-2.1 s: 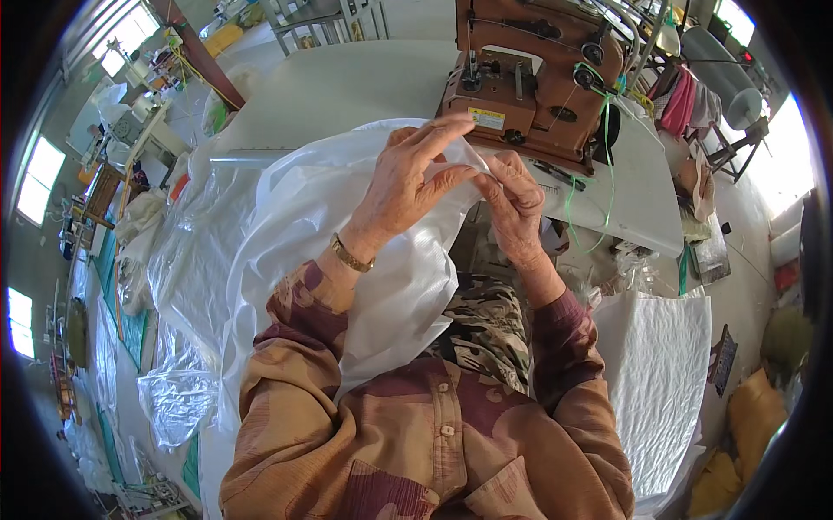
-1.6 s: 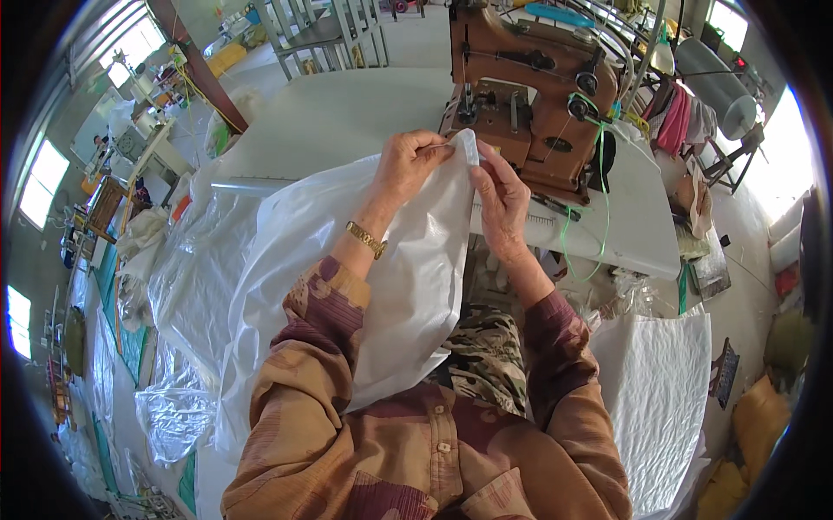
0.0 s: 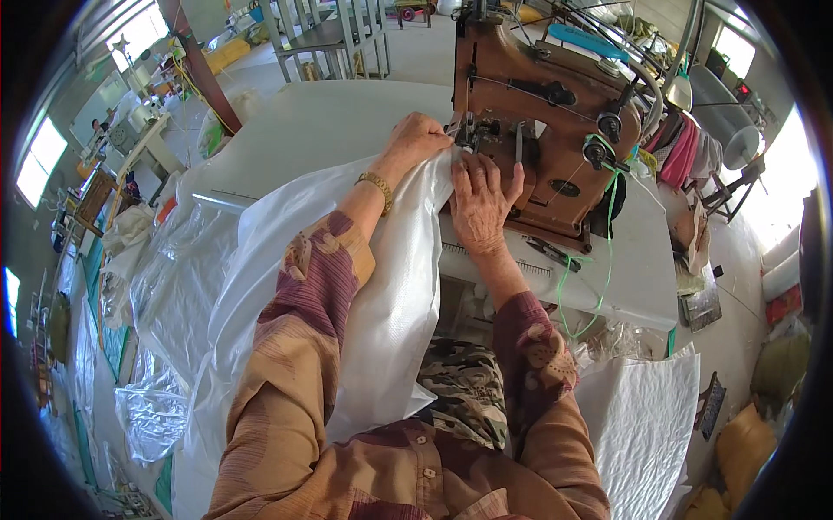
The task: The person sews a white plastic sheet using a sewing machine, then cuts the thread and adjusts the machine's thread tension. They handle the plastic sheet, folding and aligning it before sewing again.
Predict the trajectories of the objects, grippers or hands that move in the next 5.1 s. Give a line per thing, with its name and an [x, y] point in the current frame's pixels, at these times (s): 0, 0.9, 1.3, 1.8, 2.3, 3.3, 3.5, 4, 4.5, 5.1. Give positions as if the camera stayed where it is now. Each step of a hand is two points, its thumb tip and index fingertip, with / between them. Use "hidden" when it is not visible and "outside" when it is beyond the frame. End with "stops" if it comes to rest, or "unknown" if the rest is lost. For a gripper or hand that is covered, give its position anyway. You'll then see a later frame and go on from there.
white plastic sheet bag: [371, 292] [374, 288] [380, 282] [378, 287] [341, 266] [328, 317] [326, 308] [315, 299] [329, 277] [324, 263]
left hand: [451, 142]/[440, 144] [441, 139]/[431, 148] [441, 136]/[429, 146] [441, 134]/[426, 140] [452, 314]/[461, 269] [403, 371]/[388, 355] [401, 360]/[394, 347] [397, 333]/[386, 315] [396, 332]/[396, 333] [389, 304]/[390, 307]
right hand: [457, 185]/[460, 166] [454, 183]/[452, 165] [461, 179]/[459, 162] [455, 177]/[457, 160] [455, 178]/[458, 157] [461, 184]/[469, 155] [450, 248]/[462, 231] [380, 372]/[383, 363] [466, 195]/[469, 166] [457, 192]/[458, 158]

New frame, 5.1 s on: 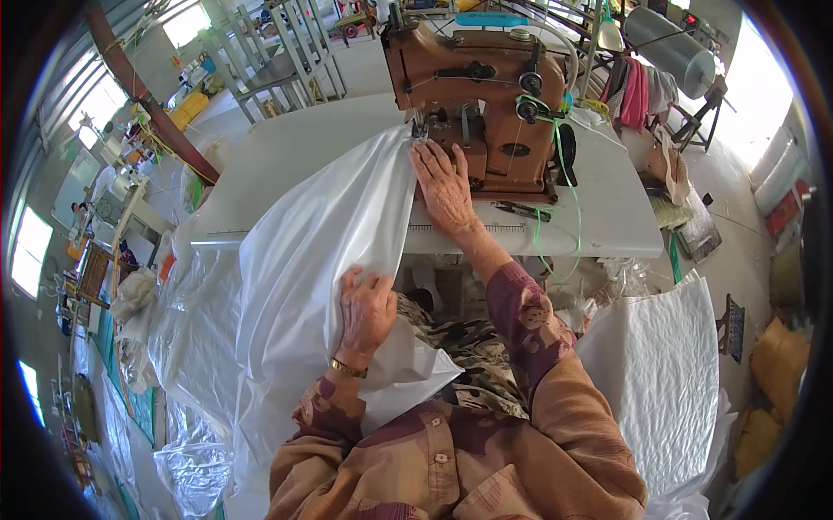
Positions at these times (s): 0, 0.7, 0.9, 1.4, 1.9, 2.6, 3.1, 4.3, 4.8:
black thread snips: [525, 211] [525, 211] [525, 211] [525, 211] [525, 211] [525, 211] [525, 211] [507, 211] [487, 212]
left hand: [387, 289]/[388, 291] [403, 270]/[406, 270] [411, 253]/[413, 251] [412, 257]/[411, 253] [409, 250]/[409, 245] [412, 227]/[413, 222] [415, 238]/[415, 232] [402, 202]/[402, 197] [393, 189]/[396, 179]
right hand: [424, 179]/[417, 150] [426, 186]/[415, 160] [425, 187]/[416, 161] [429, 193]/[417, 166] [429, 199]/[416, 176] [426, 202]/[414, 174] [425, 209]/[414, 183] [517, 222]/[518, 202] [489, 217]/[491, 201]

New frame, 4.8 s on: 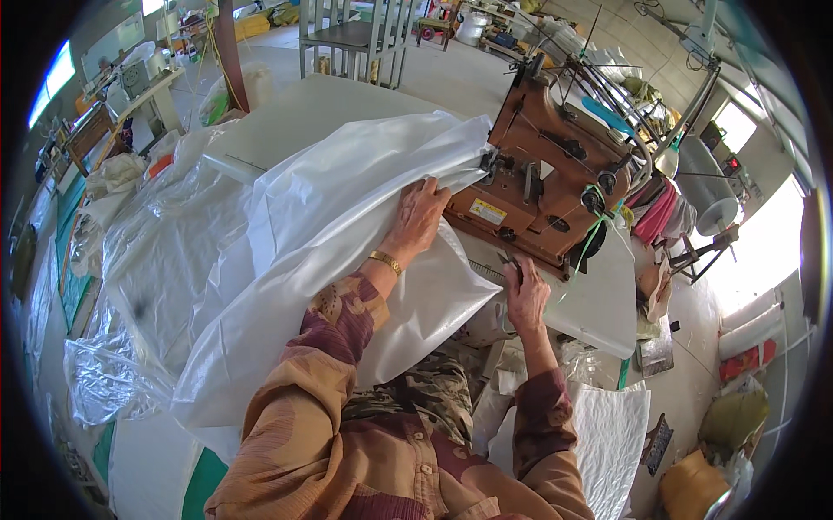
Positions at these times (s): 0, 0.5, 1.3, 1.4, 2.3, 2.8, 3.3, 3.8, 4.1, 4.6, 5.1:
white plastic sheet bag: [319, 247] [308, 247] [306, 242] [309, 244] [314, 236] [317, 233] [306, 247] [348, 279] [354, 283] [354, 293] [357, 301]
black thread snips: [510, 264] [503, 259] [497, 259] [498, 259] [465, 155] [498, 256] [518, 270] stops
left hand: [437, 205]/[443, 197] [434, 181]/[437, 179] [412, 186]/[415, 178] [408, 192]/[412, 183] [403, 192]/[404, 188] [399, 194]/[400, 186] [385, 249]/[385, 243] [340, 355]/[341, 352] [328, 382]/[330, 383] [332, 395]/[332, 394] [332, 396]/[338, 387]
right hand: [508, 269]/[515, 256] [496, 268]/[503, 245] [491, 264]/[502, 242] [492, 263]/[503, 240] [461, 165]/[471, 162] [496, 261]/[507, 248] [456, 255]/[468, 238] [452, 255]/[440, 245] [466, 265]/[458, 251] [473, 278]/[455, 272] [468, 289]/[447, 292]

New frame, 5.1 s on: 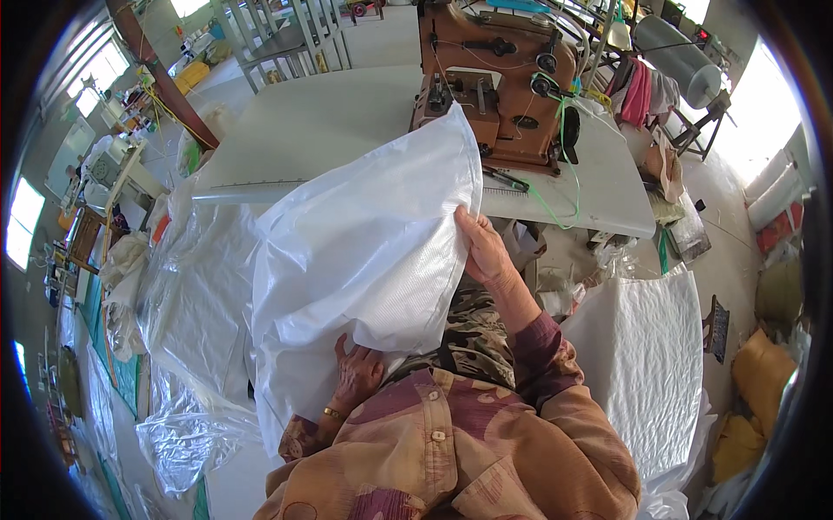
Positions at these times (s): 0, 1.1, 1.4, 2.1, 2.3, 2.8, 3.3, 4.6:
white plastic sheet bag: [364, 260] [316, 292] [317, 295] [314, 335] [324, 331] [282, 326] [398, 310] [710, 433]
left hand: [377, 361]/[380, 351] [376, 370]/[379, 356] [378, 371]/[380, 357] [254, 435]/[247, 441] [300, 421]/[306, 428] [312, 356]/[302, 352] [277, 404]/[271, 351] [432, 323]/[435, 310]
right hand: [457, 210]/[439, 219] [382, 289]/[330, 235] [365, 294]/[331, 236] [390, 263]/[378, 229] [385, 275]/[382, 243] [338, 373]/[321, 338] [527, 338]/[544, 275] [516, 236]/[512, 224]

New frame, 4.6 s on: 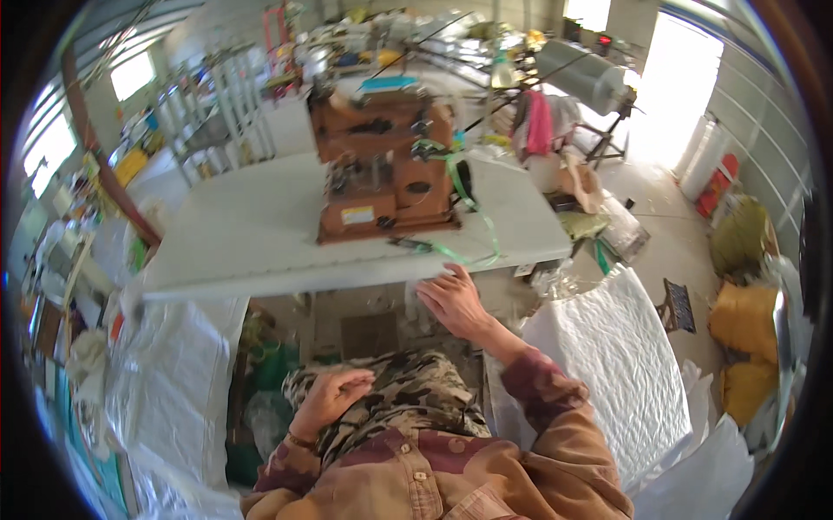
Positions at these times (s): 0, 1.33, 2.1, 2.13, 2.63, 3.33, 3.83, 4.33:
white sewing thread: hidden [339, 148] [325, 196] [327, 198] [327, 212] [331, 219] [335, 193] [320, 190]
left hand: [369, 387]/[370, 375] [353, 159]/[348, 159] [331, 229]/[331, 234] [332, 233]/[332, 238] [337, 255]/[334, 260] [344, 279]/[341, 281] [356, 268]/[360, 260] [349, 250]/[350, 242]
right hand: [430, 293]/[424, 283] [362, 250]/[374, 257] [364, 247]/[373, 255] [364, 246]/[373, 254] [355, 244]/[363, 253] [360, 241]/[355, 249] [358, 267]/[357, 277] [431, 233]/[426, 236]

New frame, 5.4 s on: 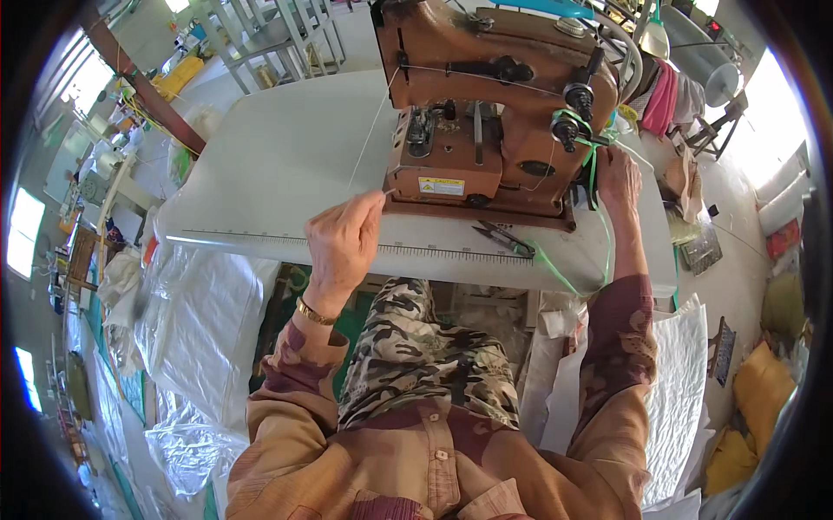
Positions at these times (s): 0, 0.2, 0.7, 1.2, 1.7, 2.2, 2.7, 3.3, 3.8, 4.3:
white sewing thread: [368, 136] [371, 135] [384, 134] [388, 121] [385, 107] [404, 130] stops
black sewing machine handwheel: [595, 173] [592, 172] [593, 170] [593, 178] [588, 171] [589, 170] [586, 163] stops
left hand: [378, 201]/[377, 198] [376, 190]/[374, 187] [384, 187]/[383, 183] [394, 172]/[393, 167] [402, 154]/[400, 151] [398, 140]/[394, 140] [398, 132]/[392, 135] stops

